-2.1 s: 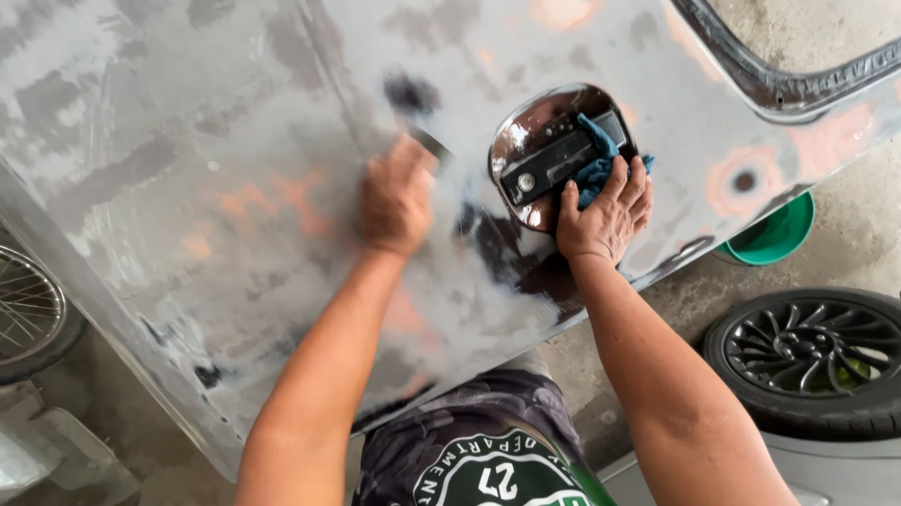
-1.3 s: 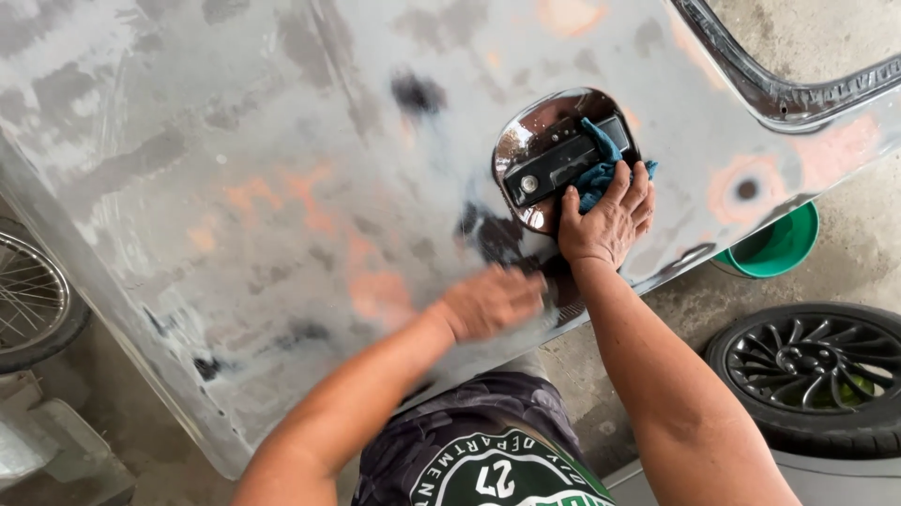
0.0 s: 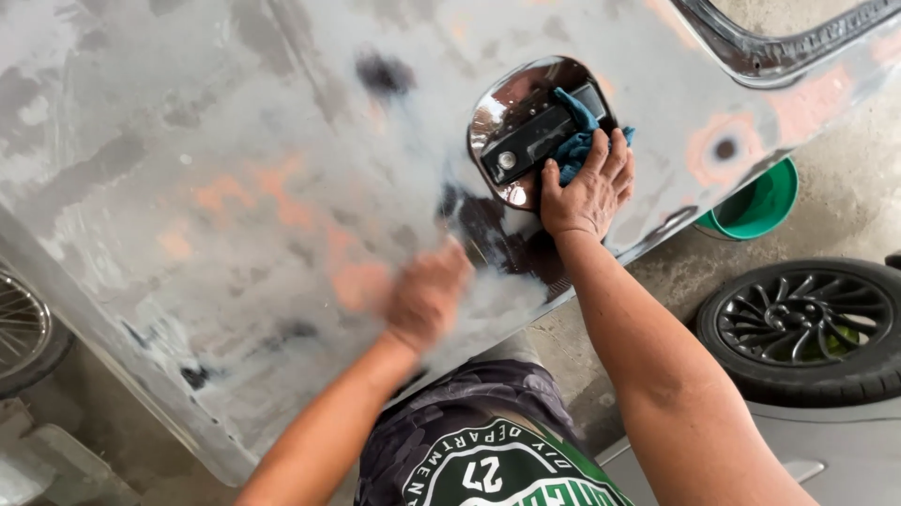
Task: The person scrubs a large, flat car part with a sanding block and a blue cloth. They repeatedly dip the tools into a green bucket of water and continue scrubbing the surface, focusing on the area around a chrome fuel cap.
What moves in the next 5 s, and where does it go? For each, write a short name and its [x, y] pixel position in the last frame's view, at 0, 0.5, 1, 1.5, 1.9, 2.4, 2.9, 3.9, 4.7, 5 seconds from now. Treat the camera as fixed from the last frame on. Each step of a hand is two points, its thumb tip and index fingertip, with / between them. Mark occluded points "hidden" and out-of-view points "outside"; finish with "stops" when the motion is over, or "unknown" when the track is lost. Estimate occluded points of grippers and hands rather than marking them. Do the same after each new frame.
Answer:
dark sanding block: [466, 253] [456, 231] [418, 207] [397, 250] [303, 293] [378, 323] [584, 202] [705, 105] [678, 129] [627, 183]
blue cloth: [581, 141] [574, 141] [569, 141] [565, 125] [490, 170] [407, 240] [510, 228] stops
left hand: [448, 279]/[464, 251] [444, 256]/[456, 233] [422, 232]/[420, 208] [407, 276]/[401, 252] [313, 307]/[305, 287] [379, 340]/[379, 320] [579, 221]/[587, 198] [697, 129]/[710, 101] [670, 152]/[678, 129] [617, 204]/[628, 181]
right hand: [549, 167]/[600, 132] [549, 166]/[599, 131] [548, 166]/[597, 132] [560, 165]/[599, 135] [486, 255]/[499, 230] [432, 344]/[435, 315] [651, 211]/[691, 163] [807, 82]/[847, 36] [744, 127]/[804, 98] [710, 148]/[763, 122]

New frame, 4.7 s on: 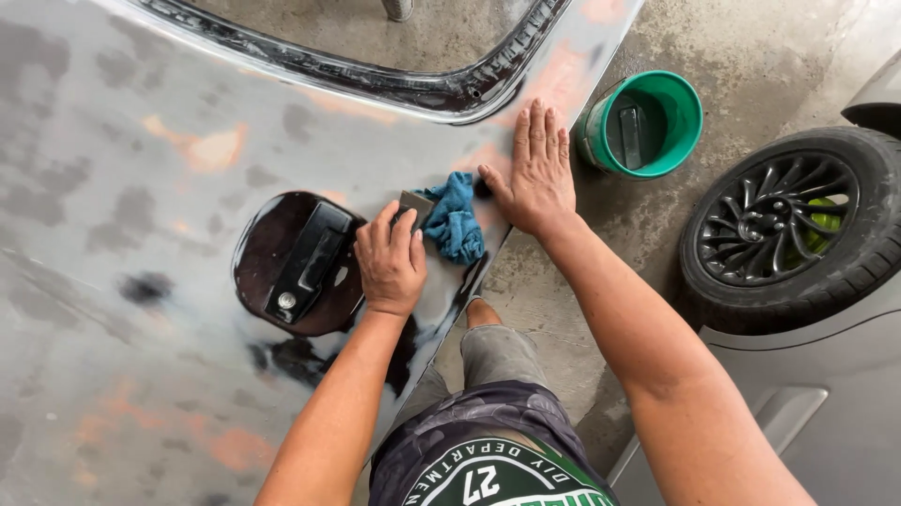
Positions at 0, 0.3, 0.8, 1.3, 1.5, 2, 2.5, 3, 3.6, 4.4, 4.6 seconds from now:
dark sanding block: [412, 211] [390, 282] [315, 394] [250, 491] outside outside outside outside outside outside outside
blue cloth: [453, 219] [453, 219] [401, 275] [307, 418] [304, 428] [230, 379] [281, 474] [225, 475] [44, 443] [63, 347] outside
left hand: [418, 234]/[411, 211] [393, 302]/[389, 281] [320, 418]/[314, 400] [271, 505]/[252, 492] outside outside outside outside outside outside outside
right hand: [484, 168]/[531, 111] [460, 205]/[502, 153] [378, 326]/[404, 275] [299, 471]/[270, 446] outside/[260, 493] [198, 473]/[171, 446] outside outside outside outside outside

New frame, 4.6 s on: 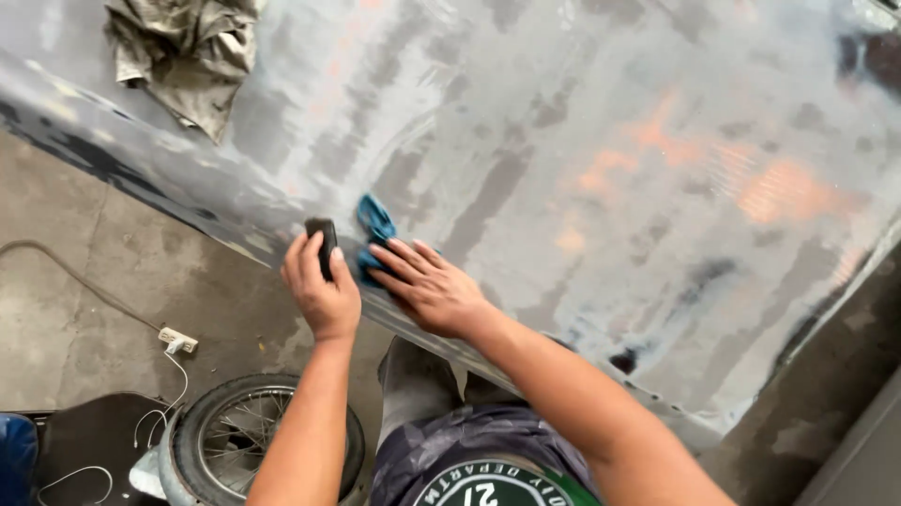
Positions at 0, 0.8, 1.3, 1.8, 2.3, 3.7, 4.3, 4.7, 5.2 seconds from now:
dark sanding block: [322, 245] [486, 165] [261, 124] [555, 213] [576, 94] outside outside outside outside
blue cloth: [376, 236] [685, 58] [335, 242] [797, 174] [792, 168] stops
left hand: [337, 250]/[320, 234] [464, 190]/[484, 165] [277, 136]/[262, 116] [525, 222]/[548, 218] [545, 106]/[576, 99] outside [525, 40]/outside [471, 25]/outside [515, 33]/outside
right hand: [394, 300]/[373, 264] [620, 80]/[679, 41] [378, 290]/[346, 272] [748, 161]/[807, 162] [741, 154]/[805, 157] stops

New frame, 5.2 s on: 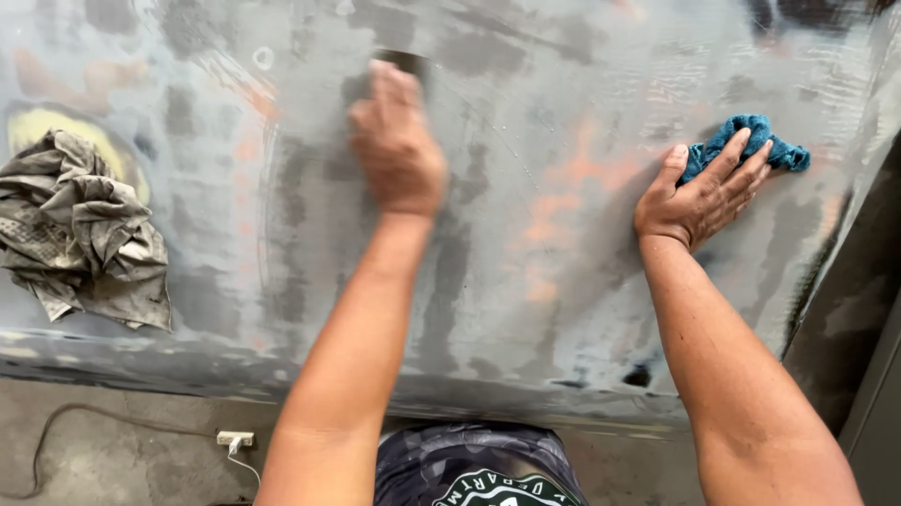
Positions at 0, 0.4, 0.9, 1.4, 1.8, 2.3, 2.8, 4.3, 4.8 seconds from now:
dark sanding block: [403, 73] [334, 149] [289, 180] [286, 192] [445, 230] [421, 106] [392, 44] [629, 57] [581, 78]
blue cloth: [741, 148] [751, 138] [745, 145] [748, 141] [746, 139] [660, 123] [671, 122] [680, 116] [679, 118]
left hand: [402, 120]/[400, 65] [367, 204]/[376, 162] [309, 211]/[289, 177] [327, 228]/[319, 194] [414, 257]/[438, 229] [414, 155]/[418, 106] [429, 102]/[440, 47] [587, 103]/[624, 56] [549, 115]/[576, 78]
right hand: [686, 146]/[753, 129] [689, 143]/[757, 124] [688, 146]/[755, 128] [693, 147]/[757, 126] [691, 140]/[756, 122] [614, 174]/[639, 124] [624, 166]/[657, 117] [635, 164]/[672, 115] [632, 167]/[668, 117]

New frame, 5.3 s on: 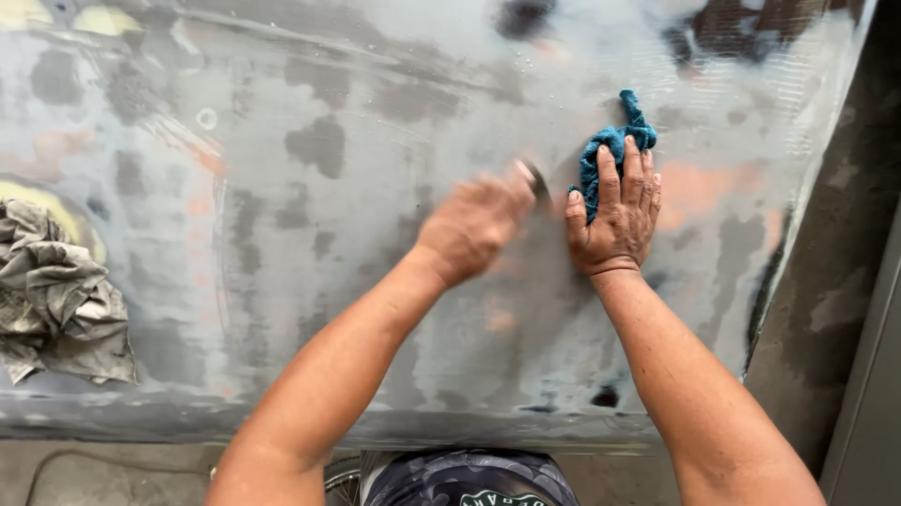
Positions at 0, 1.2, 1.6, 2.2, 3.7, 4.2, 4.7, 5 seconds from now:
dark sanding block: [531, 181] [320, 185] [352, 312] [288, 304] [456, 194] [370, 93] [307, 190] [518, 312]
blue cloth: [612, 146] [618, 135] [639, 171] [668, 221] [631, 214] stops
left hand: [471, 179]/[491, 142] [320, 224]/[306, 189] [341, 348]/[333, 319] [304, 330]/[287, 303] [442, 248]/[466, 212] [409, 150]/[410, 103] [353, 228]/[345, 189] [459, 303]/[485, 276]
right hand: [575, 194]/[606, 146] [561, 176]/[599, 121] unknown

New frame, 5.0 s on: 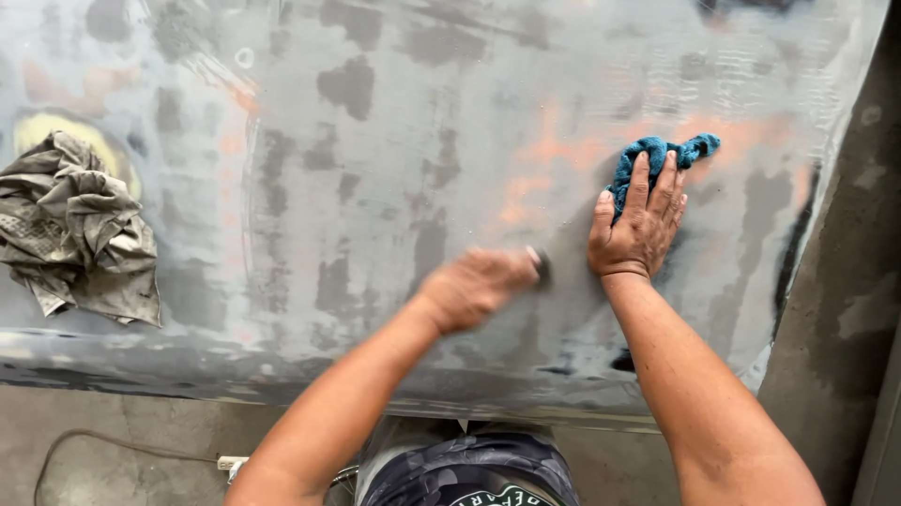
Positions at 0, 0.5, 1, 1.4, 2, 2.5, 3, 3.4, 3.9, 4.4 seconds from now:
dark sanding block: [536, 268] [526, 195] [460, 240] [523, 331] [430, 124] [383, 8] outside [505, 93] [557, 141] [557, 141]
blue cloth: [656, 162] [656, 160] [653, 160] [657, 163] [652, 161] [657, 160] [657, 161] [656, 162] [657, 169] [430, 219]
left hand: [478, 254]/[505, 227] [479, 218]/[507, 191] [420, 270]/[448, 243] [463, 313]/[499, 294] [423, 172]/[428, 133] [410, 61]/[406, 13] [425, 41]/outside [530, 136]/[517, 95] [479, 264]/[483, 225] [416, 318]/[388, 276]
right hand: [603, 195]/[642, 152] [607, 195]/[648, 153] [605, 199]/[645, 155] [603, 195]/[642, 152] [604, 196]/[643, 154] [605, 198]/[643, 155] [606, 198]/[645, 157] [606, 199]/[645, 158] [606, 203]/[642, 164] [403, 268]/[414, 222]

